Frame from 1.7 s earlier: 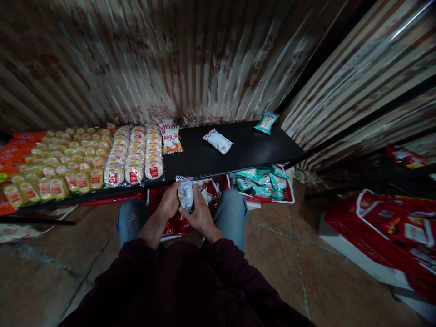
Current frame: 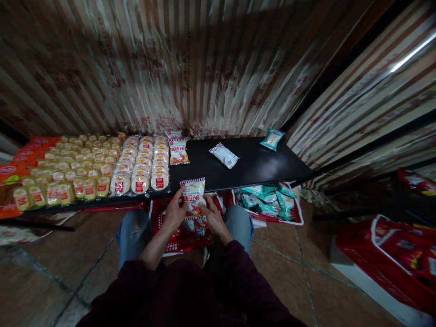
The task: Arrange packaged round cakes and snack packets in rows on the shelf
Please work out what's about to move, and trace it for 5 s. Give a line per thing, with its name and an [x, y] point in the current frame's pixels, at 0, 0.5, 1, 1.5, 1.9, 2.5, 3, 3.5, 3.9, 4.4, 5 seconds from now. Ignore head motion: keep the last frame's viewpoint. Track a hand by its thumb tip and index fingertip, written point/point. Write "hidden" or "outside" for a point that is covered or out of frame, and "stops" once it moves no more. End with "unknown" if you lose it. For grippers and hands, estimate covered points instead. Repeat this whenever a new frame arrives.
white snack packet with red lettering and striped ends: [193, 197] [190, 183] [187, 172] [183, 166] [181, 163] [180, 161] [179, 161] [179, 162] [179, 161] [179, 161] [179, 166]
left hand: [188, 203]/[186, 187] [184, 193]/[181, 177] [181, 188]/[179, 173] [181, 184]/[180, 171] [181, 182]/[180, 170] [182, 180]/[181, 168] [181, 181]/[180, 167] [181, 183]/[181, 168] [181, 182]/[181, 167] [182, 181]/[181, 167] [187, 196]/[186, 181]
right hand: [200, 203]/[200, 193] [196, 186]/[196, 179] [192, 175]/[192, 169] [190, 169]/[189, 165] [189, 167]/[188, 163] [187, 167]/[186, 160] [185, 164]/[187, 159] [186, 165]/[188, 160] [183, 164]/[187, 157] [183, 165]/[187, 158] [189, 179]/[190, 171]

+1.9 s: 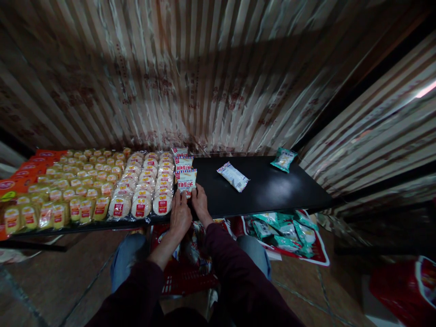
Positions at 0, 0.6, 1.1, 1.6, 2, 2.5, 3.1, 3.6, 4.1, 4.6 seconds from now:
left hand: [185, 207]/[185, 192] [186, 205]/[186, 190] [185, 205]/[184, 189] [185, 207]/[186, 190] [185, 206]/[186, 189] [186, 205]/[185, 189] [191, 224]/[191, 206] [188, 246]/[192, 232] [168, 254]/[171, 242] [174, 247]/[173, 232]
right hand: [194, 189]/[193, 183] [192, 189]/[191, 181] [190, 186]/[192, 179] [191, 187]/[193, 180] [188, 186]/[192, 177] [188, 187]/[193, 178] [194, 204]/[195, 194] [194, 239]/[189, 224] [184, 252]/[179, 251] unknown

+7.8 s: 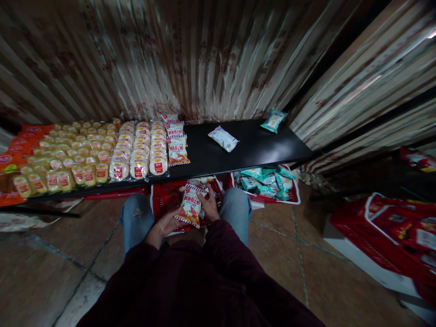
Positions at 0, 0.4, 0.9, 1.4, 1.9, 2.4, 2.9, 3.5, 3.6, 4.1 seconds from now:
white snack packet with red lettering and striped ends: [191, 203] [192, 197] [193, 188] [197, 180] [196, 181] [191, 182] [189, 186] [189, 186] [189, 185] [194, 186]
left hand: [182, 207]/[187, 205] [185, 204]/[188, 197] [188, 196]/[190, 188] [190, 188]/[185, 177] [189, 189]/[190, 180] [194, 188]/[192, 182] [193, 192]/[191, 185] [189, 193]/[189, 186] [189, 193]/[189, 184] [185, 187]/[188, 183]
right hand: [198, 193]/[205, 184] [198, 192]/[198, 184] [198, 193]/[199, 182] [200, 190]/[204, 177] [199, 191]/[202, 178] [196, 192]/[195, 181] [196, 193]/[193, 184] [196, 196]/[194, 184] [197, 196]/[195, 183] [192, 197]/[200, 181]

